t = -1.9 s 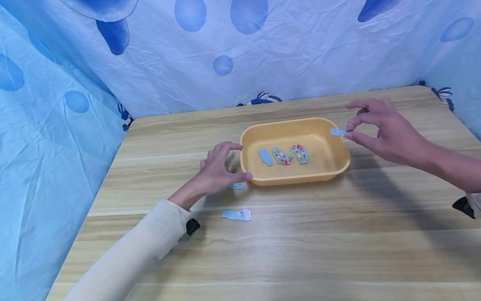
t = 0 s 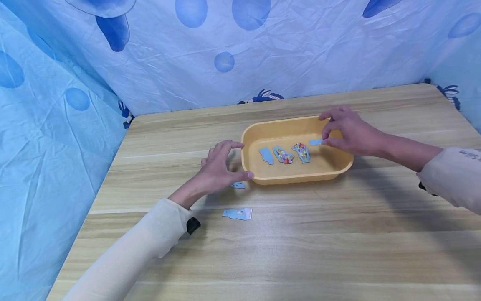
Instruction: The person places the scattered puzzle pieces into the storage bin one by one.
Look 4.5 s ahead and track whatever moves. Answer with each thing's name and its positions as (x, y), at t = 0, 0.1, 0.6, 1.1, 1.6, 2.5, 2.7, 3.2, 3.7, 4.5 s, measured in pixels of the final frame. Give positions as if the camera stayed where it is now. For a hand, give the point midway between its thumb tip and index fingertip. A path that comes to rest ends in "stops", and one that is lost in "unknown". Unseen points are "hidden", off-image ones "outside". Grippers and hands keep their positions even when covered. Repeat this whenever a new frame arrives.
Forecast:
narrow light blue puzzle piece: (316, 142) (316, 143) (316, 148) (319, 154) stops
right hand: (322, 144) (322, 145) (322, 150) (319, 148) (319, 143) (328, 136) (334, 133) (346, 134) (351, 137) (353, 146)

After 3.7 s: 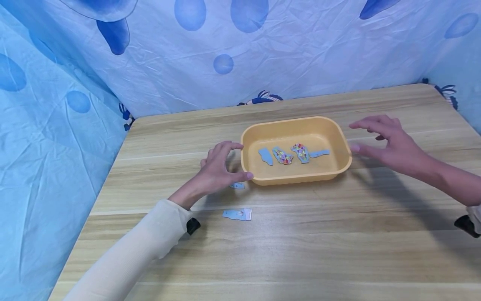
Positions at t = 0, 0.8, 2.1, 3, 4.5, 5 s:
left hand: (242, 161) (243, 161) (242, 160) (237, 161) (222, 182) (213, 181)
right hand: (350, 137) (352, 146) (346, 150) stops

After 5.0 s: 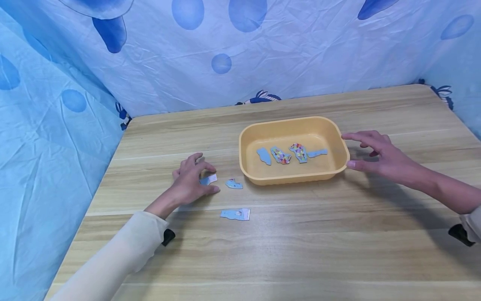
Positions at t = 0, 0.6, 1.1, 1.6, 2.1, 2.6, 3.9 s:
blue puzzle piece with white end: (209, 179) (209, 178) (210, 178) (210, 179) (210, 175) (214, 170) (240, 157)
left hand: (211, 181) (203, 181) (202, 182) (203, 183) (203, 180) (206, 174) (234, 160)

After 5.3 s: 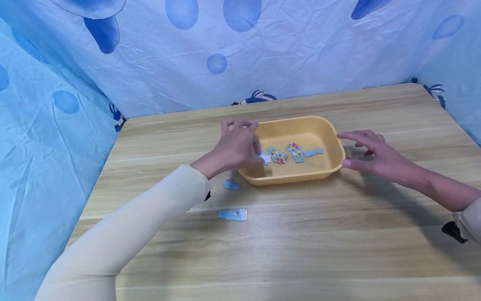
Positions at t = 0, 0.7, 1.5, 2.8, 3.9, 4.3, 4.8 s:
blue puzzle piece with white end: (264, 159) (267, 170) (268, 175) (262, 174) stops
left hand: (256, 162) (261, 172) (262, 173) (249, 157) (224, 168) (224, 180) (224, 187)

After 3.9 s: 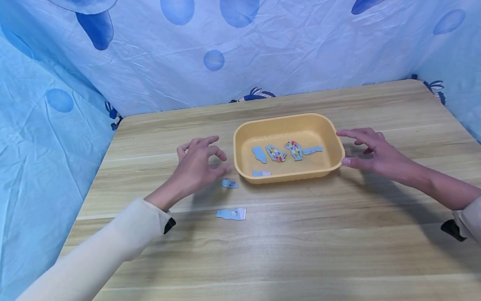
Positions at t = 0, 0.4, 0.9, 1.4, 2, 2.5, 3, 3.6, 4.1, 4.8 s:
small blue puzzle piece with dark mark: (229, 184) (229, 184) (229, 184) (229, 184) (229, 184) (227, 179) (224, 169) (233, 166) (246, 163) (265, 158)
left hand: (222, 167) (222, 179) (222, 186) (222, 186) (220, 188) (218, 183) (213, 174) (223, 171) (235, 166) (255, 161)

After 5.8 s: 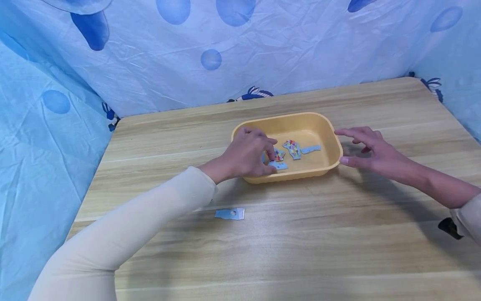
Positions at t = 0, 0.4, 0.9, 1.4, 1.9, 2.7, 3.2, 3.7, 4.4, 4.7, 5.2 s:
left hand: (270, 169) (274, 170) (274, 167) (264, 161) (248, 165) (233, 190) (232, 204) (229, 209) (226, 211) stops

